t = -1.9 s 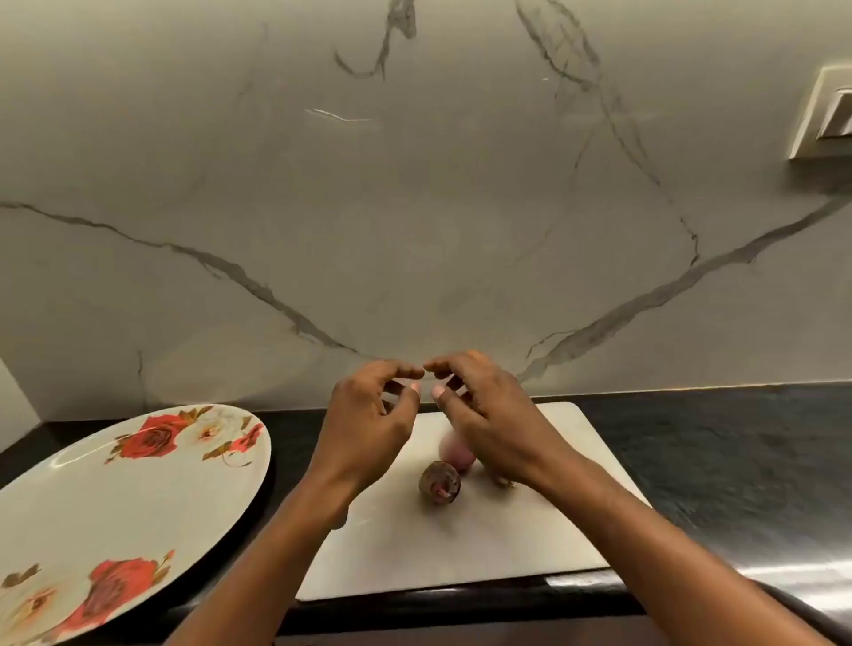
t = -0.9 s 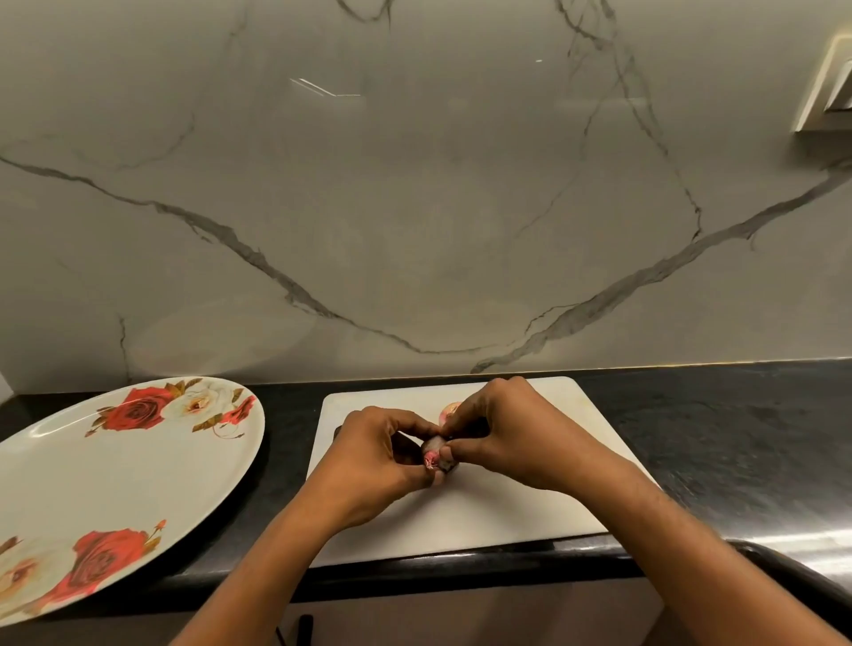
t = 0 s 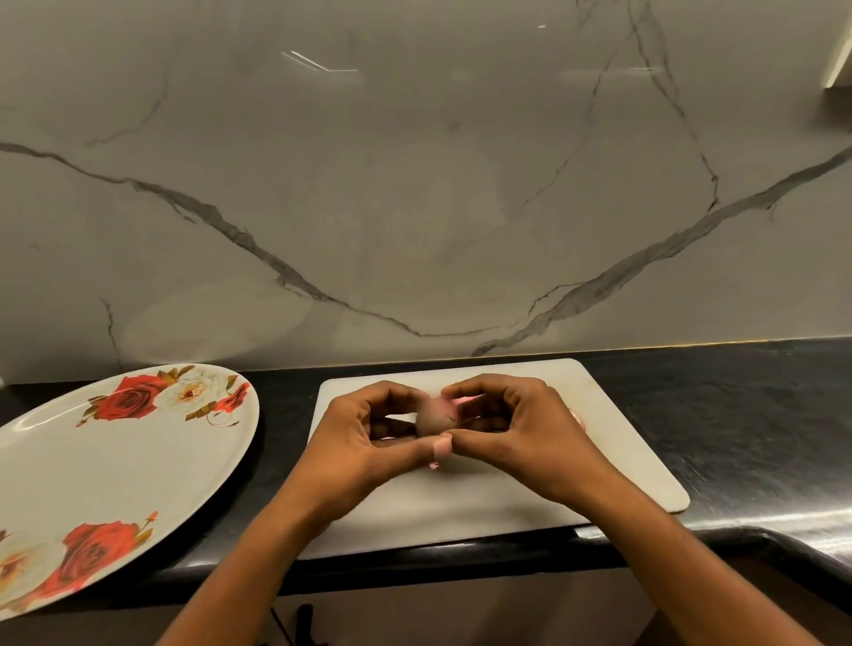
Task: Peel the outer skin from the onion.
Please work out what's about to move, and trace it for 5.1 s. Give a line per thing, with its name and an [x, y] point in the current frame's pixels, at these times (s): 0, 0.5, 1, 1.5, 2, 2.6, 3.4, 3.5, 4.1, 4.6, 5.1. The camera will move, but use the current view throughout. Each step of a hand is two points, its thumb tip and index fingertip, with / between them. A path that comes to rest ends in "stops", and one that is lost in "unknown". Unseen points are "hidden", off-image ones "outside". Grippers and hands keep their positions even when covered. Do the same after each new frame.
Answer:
small red onion with dark patchy skin: [437, 418] [425, 426] [416, 429] [411, 418] [413, 430] stops
left hand: [442, 448]/[431, 400] [436, 456]/[431, 405] [424, 455]/[418, 409] [414, 442]/[410, 393] [416, 454]/[418, 402] [417, 456]/[417, 404] [414, 454]/[413, 405] [412, 451]/[410, 403] [403, 441]/[405, 394] stops
right hand: [445, 438]/[444, 392] [429, 426]/[431, 406] [450, 413]/[442, 400] [442, 423]/[436, 409] [434, 414]/[433, 432] [450, 423]/[435, 418] [440, 428]/[433, 421] [444, 424]/[437, 415] [456, 429]/[451, 429] [432, 422]/[433, 404] [425, 426]/[422, 411]

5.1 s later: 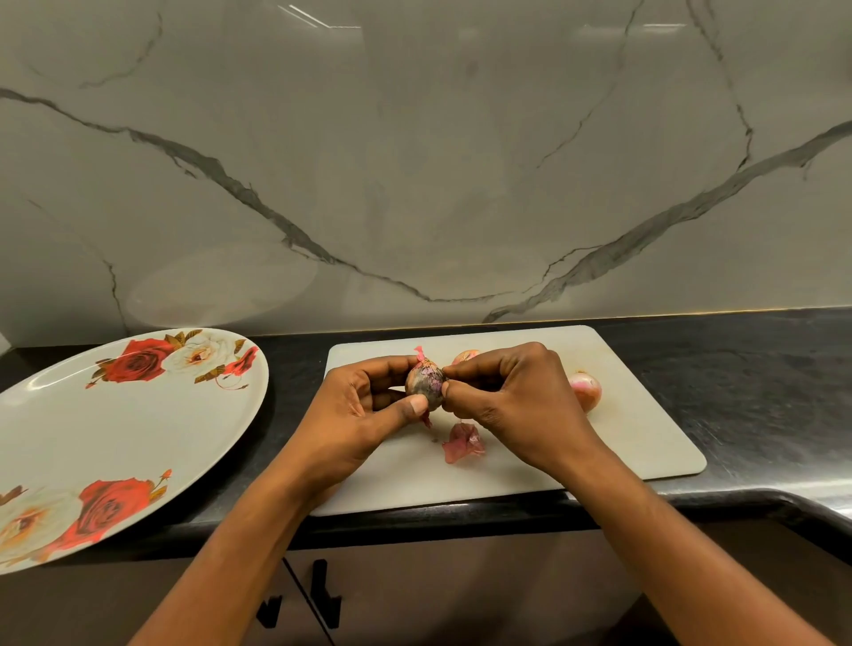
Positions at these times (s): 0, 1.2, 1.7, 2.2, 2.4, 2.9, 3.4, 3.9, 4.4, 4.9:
left hand: [420, 408]/[419, 363] [414, 391]/[420, 362] [417, 402]/[420, 356] [419, 409]/[421, 360] [418, 408]/[422, 359] [418, 412]/[425, 359] [418, 409]/[431, 360] [423, 418]/[437, 369] [417, 398]/[422, 353] [407, 385]/[412, 337]
right hand: [441, 386]/[437, 372] [454, 389]/[445, 378] [446, 381]/[449, 362] [452, 362]/[441, 361] [455, 364]/[444, 365] [450, 371]/[441, 369] [455, 367]/[445, 370] [448, 374]/[442, 382] [451, 392]/[449, 369] [463, 385]/[455, 379]

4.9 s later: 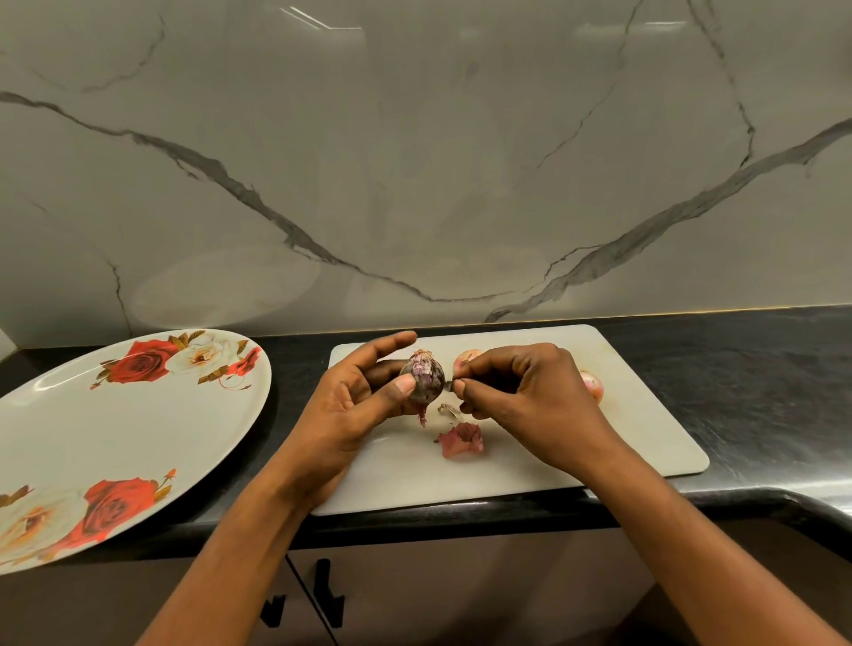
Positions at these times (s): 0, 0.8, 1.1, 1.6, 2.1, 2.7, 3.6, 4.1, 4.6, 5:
left hand: [409, 385]/[414, 337] [427, 410]/[430, 360] [427, 417]/[432, 366] [424, 414]/[429, 364] [421, 414]/[428, 364] [406, 395]/[421, 354] [406, 388]/[421, 358] [401, 384]/[421, 361] stops
right hand: [465, 385]/[457, 379] [446, 370]/[439, 369] [448, 367]/[441, 377] [446, 373]/[436, 374] [449, 375]/[437, 368] [461, 380]/[448, 368] [436, 372]/[437, 371] [449, 365]/[443, 370] [442, 374]/[444, 375] [450, 366]/[446, 373]

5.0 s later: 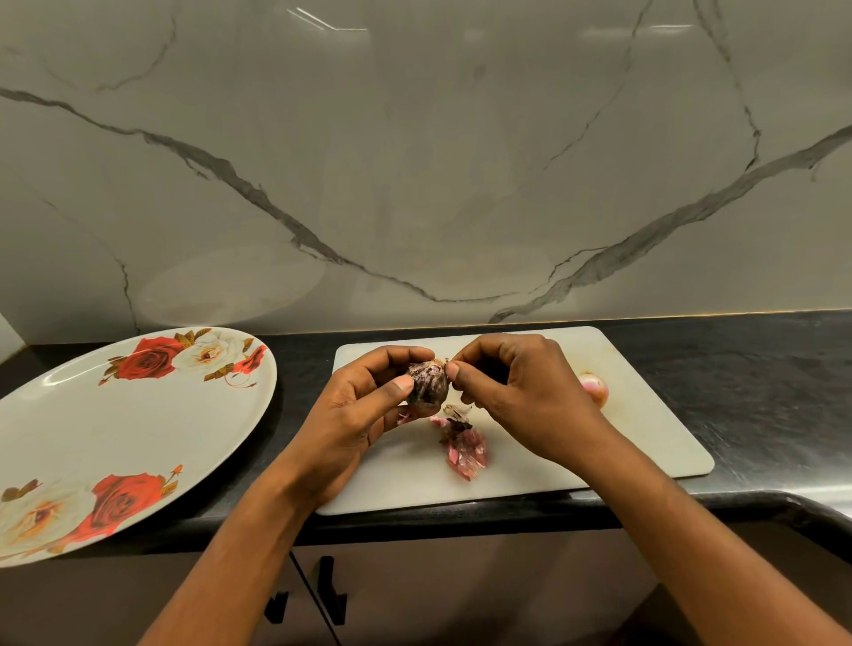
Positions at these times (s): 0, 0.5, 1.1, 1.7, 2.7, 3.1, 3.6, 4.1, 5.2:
small red onion with dark patchy skin: [427, 386] [421, 376] [418, 374] [417, 374] [419, 384] [417, 382] [408, 375] [411, 381] [409, 370]
left hand: [412, 380]/[426, 358] [406, 366]/[424, 335] [406, 372]/[413, 347] [399, 370]/[420, 346] [422, 402]/[426, 363] [420, 399]/[421, 354] [394, 368]/[416, 350] [389, 363]/[418, 355] [400, 372]/[405, 343]
right hand: [455, 366]/[451, 372] [453, 392]/[450, 361] [441, 388]/[442, 397] [450, 374]/[438, 389] [451, 368]/[438, 385] [460, 355]/[449, 374] [459, 387]/[464, 383] [444, 380]/[431, 360] [463, 400]/[449, 387]

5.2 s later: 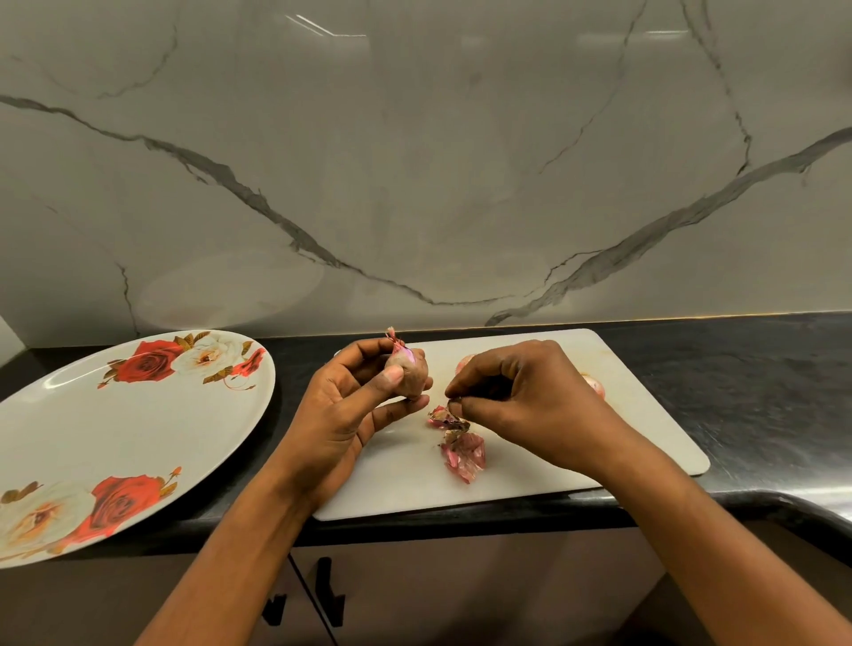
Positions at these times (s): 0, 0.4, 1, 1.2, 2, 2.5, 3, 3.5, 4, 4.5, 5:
small red onion with dark patchy skin: [406, 372] [417, 380] [424, 392] [422, 389] [413, 380] [416, 383] [417, 387] stops
left hand: [398, 374]/[402, 345] [409, 393]/[416, 354] [413, 401]/[419, 358] [414, 400]/[417, 357] [399, 391]/[407, 353] [411, 401]/[414, 357] [412, 405]/[414, 360] stops
right hand: [459, 401]/[446, 389] [441, 367]/[433, 360] [440, 365]/[428, 366] [447, 366]/[430, 363] [444, 367]/[438, 377] [442, 372]/[438, 370] [443, 376]/[439, 376] stops

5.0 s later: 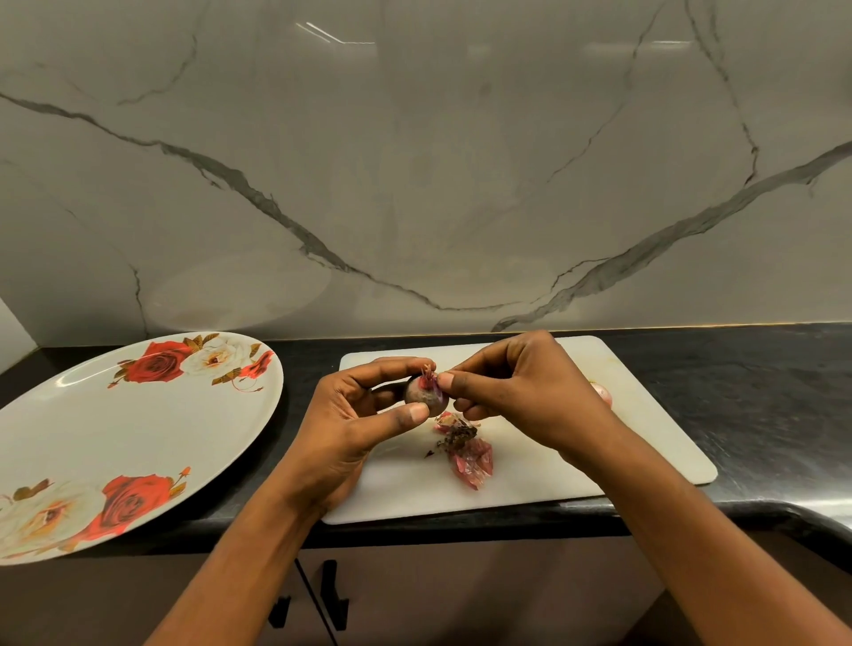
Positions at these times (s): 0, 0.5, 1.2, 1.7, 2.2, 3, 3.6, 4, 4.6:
small red onion with dark patchy skin: [426, 394] [420, 385] [424, 390] [419, 384] [418, 385] [415, 376] [436, 386] [445, 386] [448, 392]
left hand: [420, 414]/[422, 365] [409, 399]/[416, 358] [410, 391]/[423, 361] [403, 384]/[416, 358] [406, 383]/[418, 358] [400, 374]/[411, 347] [415, 378]/[420, 370] [434, 406]/[432, 375] [432, 404]/[431, 386]
right hand: [449, 379]/[449, 382] [454, 382]/[455, 394] [449, 383]/[437, 367] [445, 385]/[443, 387] [444, 391]/[429, 375] [462, 426]/[456, 406] [443, 417]/[441, 352] [451, 416]/[450, 343] [450, 418]/[448, 355]

